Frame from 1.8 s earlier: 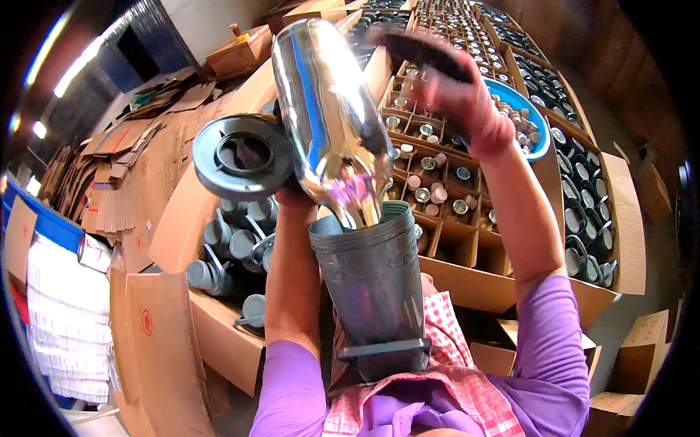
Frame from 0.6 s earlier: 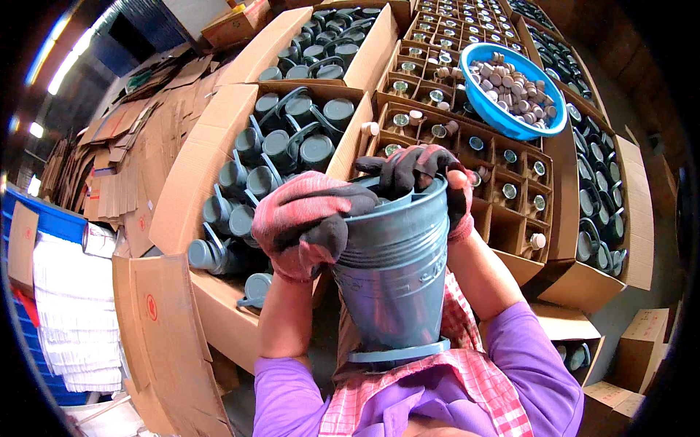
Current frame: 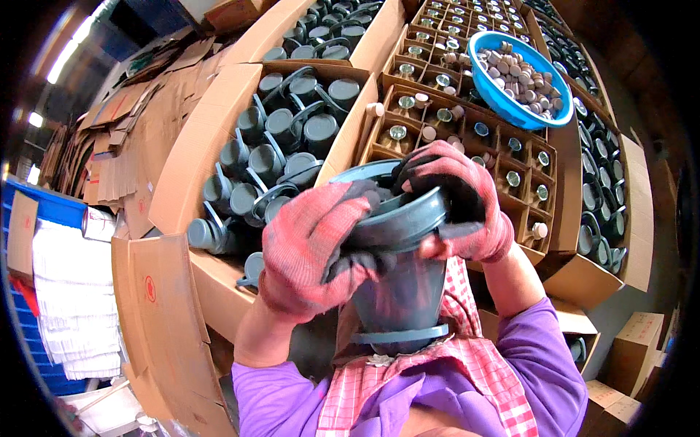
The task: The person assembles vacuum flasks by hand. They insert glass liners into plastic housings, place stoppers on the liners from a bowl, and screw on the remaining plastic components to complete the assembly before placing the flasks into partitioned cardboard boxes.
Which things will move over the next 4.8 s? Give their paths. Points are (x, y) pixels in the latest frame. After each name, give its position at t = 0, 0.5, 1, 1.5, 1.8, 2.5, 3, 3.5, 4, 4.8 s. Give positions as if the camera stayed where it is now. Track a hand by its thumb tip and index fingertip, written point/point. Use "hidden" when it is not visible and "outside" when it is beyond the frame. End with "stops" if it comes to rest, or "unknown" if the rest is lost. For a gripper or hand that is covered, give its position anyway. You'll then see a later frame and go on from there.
gray-blue plastic flask housing: (396, 279) (386, 285) (374, 274) (394, 284) (388, 330) (352, 272) (259, 237) (223, 245) (228, 252) (228, 252)
gray-blue plastic flask housing: (206, 234) (206, 234) (206, 234) (206, 234) (206, 234) (206, 234) (206, 234) (206, 234) (204, 234) (322, 208)
round gray-blue screw-on base cap: (388, 208) (371, 198) (358, 197) (356, 206) (325, 301) (311, 178) (195, 245) hidden hidden hidden
left hand: (385, 270)/(355, 205) (380, 234)/(357, 185) (290, 186)/(337, 186) (294, 177)/(317, 165) (312, 202)/(330, 181) (319, 274)/(333, 262) (277, 250)/(282, 230) (267, 244)/(279, 235) (228, 221)/(205, 223) (306, 375)/(309, 367)
right hand: (421, 259)/(412, 185) (388, 169)/(387, 170) (471, 174)/(398, 153) (425, 230)/(386, 202) (368, 302)/(335, 282) (457, 331)/(432, 280) (379, 226)/(373, 215) (229, 207)/(224, 206) (275, 263)/(263, 256) (364, 82)/(334, 90)

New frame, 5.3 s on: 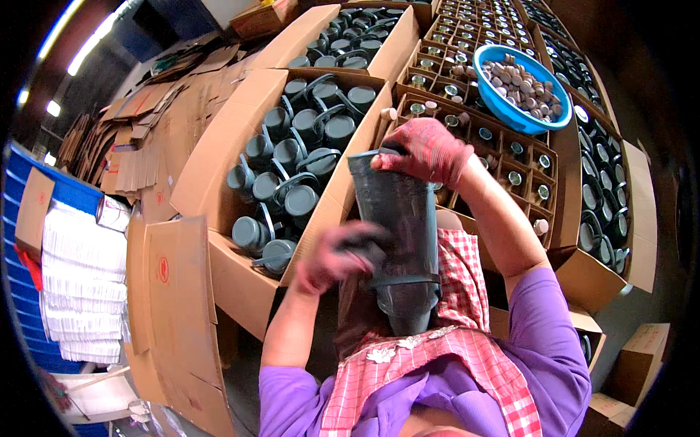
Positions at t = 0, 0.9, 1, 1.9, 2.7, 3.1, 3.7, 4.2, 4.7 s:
gray-blue plastic flask housing: (398, 235) (360, 238) (362, 242) (387, 245) (387, 245) (387, 245) (387, 245) (394, 245) (394, 252)
round gray-blue screw-on base cap: (383, 160) (327, 180) (333, 184) (327, 150) (277, 117) (265, 188) (340, 149) (384, 171) (384, 182)
silver glass liner: hidden (429, 189) (429, 189) hidden (329, 85) (371, 107) (369, 175) hidden hidden
left hand: (360, 249)/(371, 231) (226, 164)/(257, 143) (275, 197)/(296, 163) (297, 145)/(301, 140) (306, 95)/(332, 77) (278, 125)/(303, 101) (304, 183)/(290, 148) (337, 194)/(344, 163) (338, 236)/(355, 166)
right hand: (372, 167)/(397, 156) (412, 152)/(419, 135) (436, 154)/(439, 130) (436, 199)/(431, 181) (375, 162)/(315, 141) (407, 40)/(365, 44) (407, 95)/(385, 97) (430, 144)/(407, 141) (460, 149)/(407, 145)

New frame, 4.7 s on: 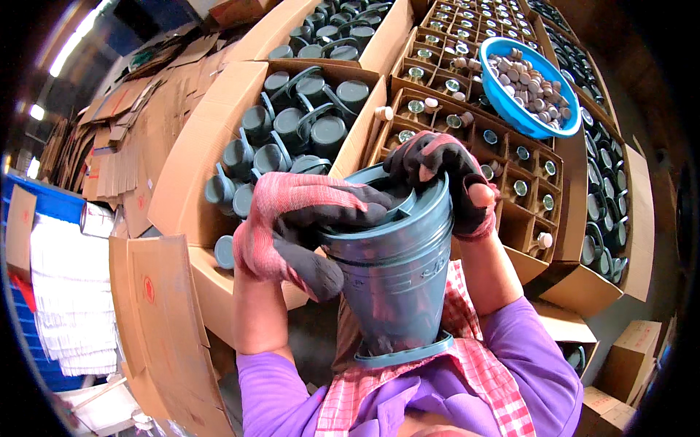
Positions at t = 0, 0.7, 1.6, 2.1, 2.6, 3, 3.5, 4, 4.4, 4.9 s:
gray-blue plastic flask housing: (396, 279) (394, 279) (385, 278) (383, 277) (386, 267) (386, 272) (394, 291) (428, 285) (427, 289) (408, 305)
round gray-blue screw-on base cap: (388, 208) (395, 198) (374, 199) (366, 197) (372, 190) (372, 195) (385, 202) (458, 197) (455, 200) (423, 216)
left hand: (341, 306)/(358, 211) (344, 240)/(362, 196) (393, 240)/(380, 187) (387, 236)/(370, 193) (377, 241)/(348, 200) (352, 241)/(349, 207) (288, 234)/(334, 199) (401, 232)/(420, 229) (418, 233)/(433, 220) (397, 216)/(422, 220)
right hand: (495, 198)/(423, 175) (451, 165)/(430, 163) (411, 169)/(400, 176) (397, 154)/(367, 174) (431, 144)/(366, 166) (451, 154)/(376, 148) (473, 219)/(405, 195) (431, 247)/(424, 207) (441, 260)/(422, 222) (425, 287)/(380, 260)

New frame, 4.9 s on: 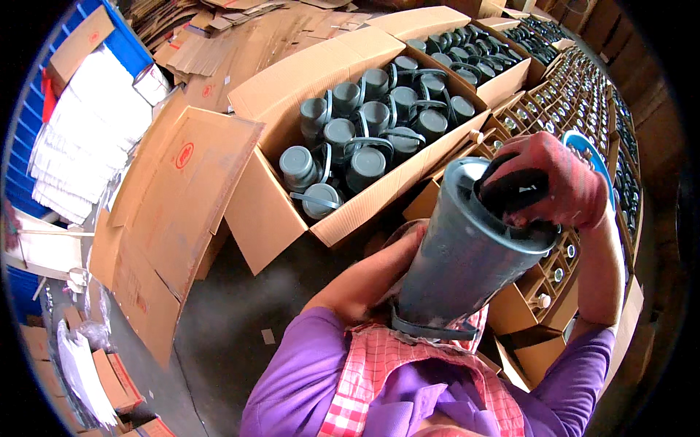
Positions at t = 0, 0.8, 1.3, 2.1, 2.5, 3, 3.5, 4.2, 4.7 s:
gray-blue plastic flask housing: (465, 260) (394, 230) (327, 107) (284, 136) stops
gray-blue plastic flask housing: (315, 115) (315, 115) (312, 117) (308, 121) (312, 96) (448, 188) (419, 241) (424, 210) (424, 210)
round gray-blue screw-on base cap: (498, 204) (340, 159) hidden hidden hidden hidden hidden hidden hidden
round gray-blue screw-on base cap: hidden hidden hidden hidden hidden (492, 100) (437, 154) (440, 145) (448, 131)
left hand: (468, 203)/(484, 215) (345, 220)/(367, 211) (335, 143)/(334, 141) (344, 113)/(320, 102) (300, 77)/(290, 74) (394, 311)/(422, 298) (383, 116)/(406, 115) (384, 129)/(402, 104) (443, 158)/(452, 126)
right hand: (513, 225)/(494, 191) (460, 315)/(464, 301) (371, 110)/(377, 97) (362, 135)/(361, 122) (416, 147)/(411, 142) (501, 116)/(479, 110) (446, 161)/(450, 142) (470, 166)/(476, 162) (490, 186)/(500, 172)

